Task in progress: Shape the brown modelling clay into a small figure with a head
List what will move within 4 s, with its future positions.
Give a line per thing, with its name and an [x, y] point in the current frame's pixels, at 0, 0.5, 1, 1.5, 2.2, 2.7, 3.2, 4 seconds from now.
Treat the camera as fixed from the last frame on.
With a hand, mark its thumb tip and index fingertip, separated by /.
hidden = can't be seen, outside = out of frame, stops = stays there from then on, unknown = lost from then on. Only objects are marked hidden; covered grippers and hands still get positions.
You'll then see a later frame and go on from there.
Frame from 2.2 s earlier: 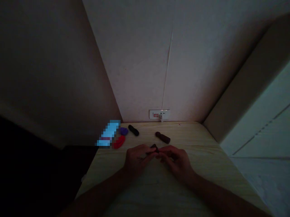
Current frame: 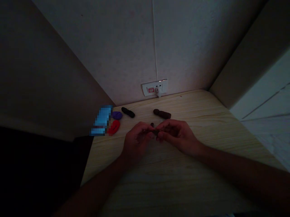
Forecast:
right hand: [157, 135]/[157, 131] [157, 132]/[158, 134] [158, 133]/[159, 138] [158, 134]/[159, 141] [158, 134]/[160, 140] [158, 132]/[155, 129] [158, 135]/[155, 128] [157, 134]/[156, 130]

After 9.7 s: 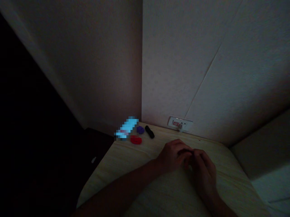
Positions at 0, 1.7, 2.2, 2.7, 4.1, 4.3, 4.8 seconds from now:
small brown clay piece: [187, 151] [187, 158] [187, 158] [186, 158] [182, 151] [182, 151] [185, 152]
left hand: [191, 154]/[193, 152] [187, 160]/[187, 162] [188, 159]/[190, 159] [185, 157]/[186, 158] [179, 151]/[182, 153] [180, 151]/[182, 152] [183, 153]/[185, 150]

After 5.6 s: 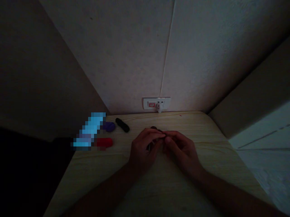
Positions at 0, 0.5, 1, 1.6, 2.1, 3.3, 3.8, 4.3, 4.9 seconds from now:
left hand: [162, 140]/[165, 137] [160, 139]/[163, 139] [160, 140]/[163, 142] [161, 139]/[163, 139] [160, 138]/[163, 136] [160, 138]/[162, 138] [161, 139]/[163, 137] [160, 139]/[162, 135] [161, 138]/[159, 134]
right hand: [165, 138]/[161, 135] [166, 139]/[163, 139] [167, 137]/[165, 144] [162, 142]/[162, 137] [164, 140]/[163, 131] [164, 141]/[162, 130] [163, 142]/[163, 132] [164, 141]/[162, 136] [163, 142]/[161, 132]

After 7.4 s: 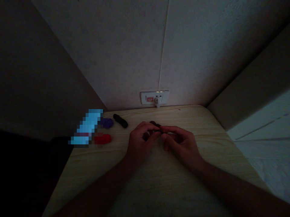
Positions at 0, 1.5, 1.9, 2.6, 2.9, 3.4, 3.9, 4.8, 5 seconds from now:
small brown clay piece: [162, 131] [162, 131] [167, 128] [162, 134] [162, 136] [162, 131] [177, 119] [163, 136] [165, 134]
left hand: [159, 132]/[161, 132] [160, 132]/[162, 130] [154, 131]/[155, 125] [154, 133]/[156, 131] [159, 136]/[162, 130] [158, 136]/[162, 127] [142, 124]/[145, 124] [156, 133]/[150, 131] [153, 149]/[145, 144]
right hand: [160, 136]/[159, 130] [160, 136]/[163, 131] [169, 128]/[169, 125] [160, 140]/[166, 135] [159, 144]/[161, 136] [163, 136]/[165, 131] [179, 119]/[180, 119] [162, 139]/[161, 140] [161, 137]/[162, 136]

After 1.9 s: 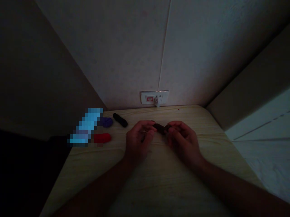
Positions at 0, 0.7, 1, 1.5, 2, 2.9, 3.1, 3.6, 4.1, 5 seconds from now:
small brown clay piece: [167, 128] [162, 133] [162, 135] [161, 131] [176, 118] [163, 135] [164, 133] [167, 129] [153, 150] [152, 153]
thin brown clay roll: [143, 137] [143, 137] [143, 137] [143, 137] [143, 137] [143, 137] [143, 137] [145, 130] [147, 123] [159, 132]
left hand: [154, 130]/[155, 124] [154, 132]/[156, 130] [159, 135]/[162, 129] [157, 135]/[161, 127] [142, 123]/[144, 124] [155, 132]/[150, 130] [152, 148]/[145, 143] [168, 136]/[166, 144] [150, 118]/[152, 123] [165, 139]/[164, 141]
right hand: [168, 127]/[168, 125] [159, 139]/[165, 134] [158, 143]/[161, 135] [162, 135]/[164, 131] [178, 119]/[180, 119] [162, 138]/[161, 140] [160, 137]/[161, 135] [166, 133]/[164, 125] [152, 156]/[150, 150] [164, 138]/[161, 135]

